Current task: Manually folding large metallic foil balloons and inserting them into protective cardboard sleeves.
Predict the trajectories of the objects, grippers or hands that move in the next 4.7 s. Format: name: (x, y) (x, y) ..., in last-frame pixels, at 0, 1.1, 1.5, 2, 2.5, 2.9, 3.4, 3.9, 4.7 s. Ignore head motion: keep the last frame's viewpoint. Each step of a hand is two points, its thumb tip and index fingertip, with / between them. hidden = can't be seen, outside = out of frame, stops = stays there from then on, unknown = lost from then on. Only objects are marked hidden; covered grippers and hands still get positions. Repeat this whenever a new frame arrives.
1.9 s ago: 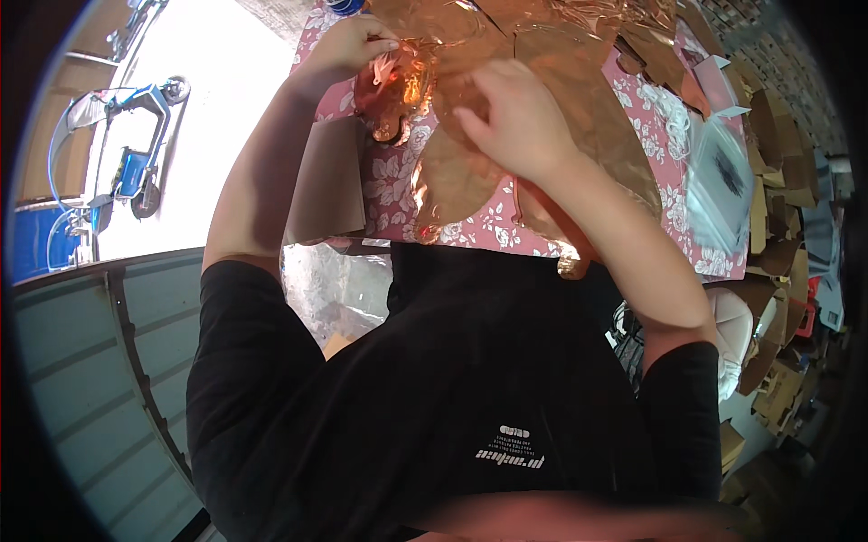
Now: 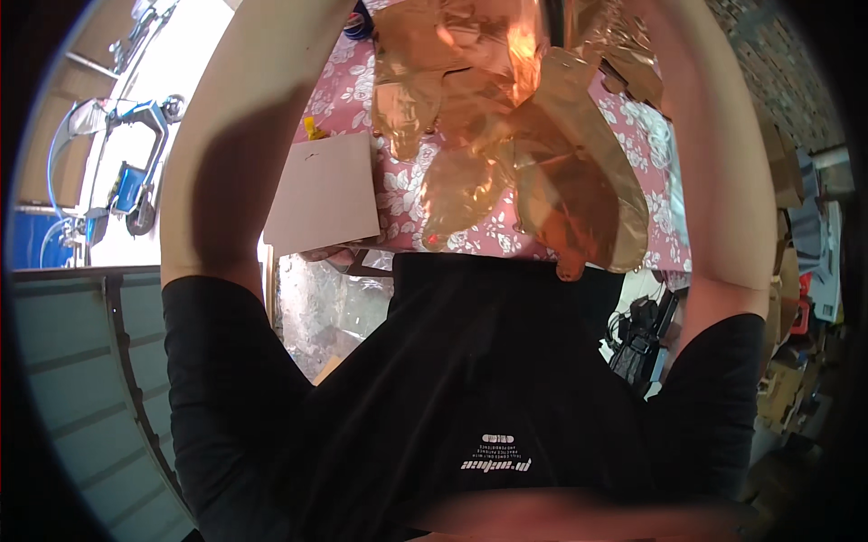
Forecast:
large copper foil balloon: (502, 88) (535, 130) (528, 132) (528, 134) (533, 135) (549, 152) (523, 148) (519, 151) (509, 149)

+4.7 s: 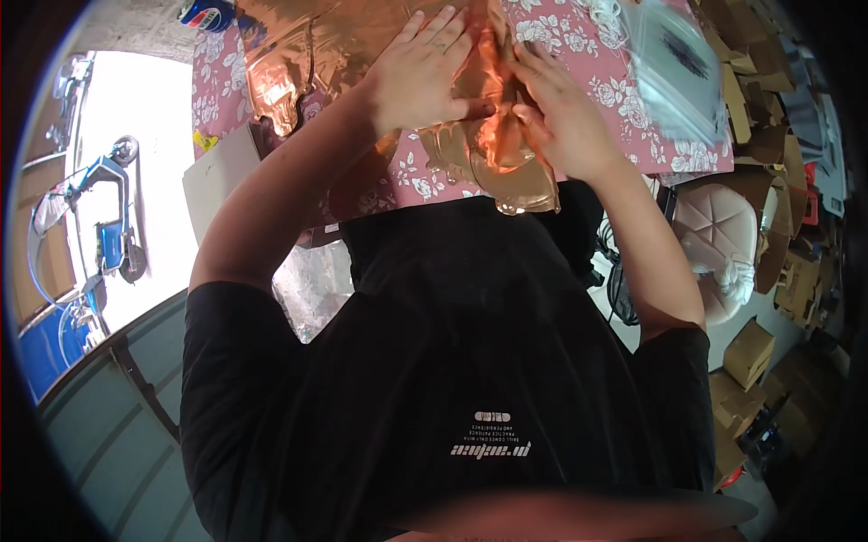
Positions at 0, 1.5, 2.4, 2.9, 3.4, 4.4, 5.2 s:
left hand: (465, 92)/(475, 23) (451, 64)/(461, 16) outside outside (508, 38)/outside (492, 49)/(504, 7) (381, 34)/(353, 7)
right hand: (521, 103)/(515, 60) (507, 108)/(500, 75) (506, 112)/(499, 76) (505, 113)/(499, 78) (505, 113)/(500, 76) (508, 112)/(501, 75) (509, 112)/(506, 68)

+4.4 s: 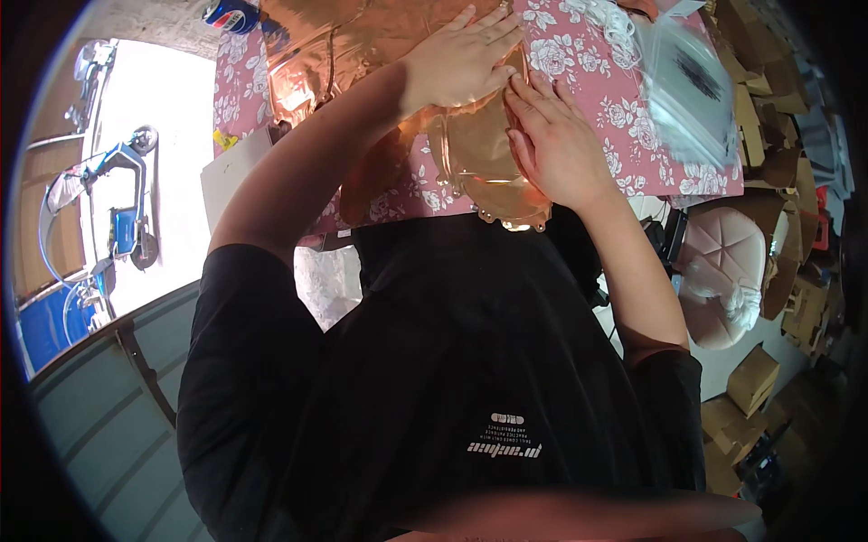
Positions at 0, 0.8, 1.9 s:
left hand: (506, 67)/(519, 25) (398, 49)/(372, 20) (415, 66)/(388, 40)

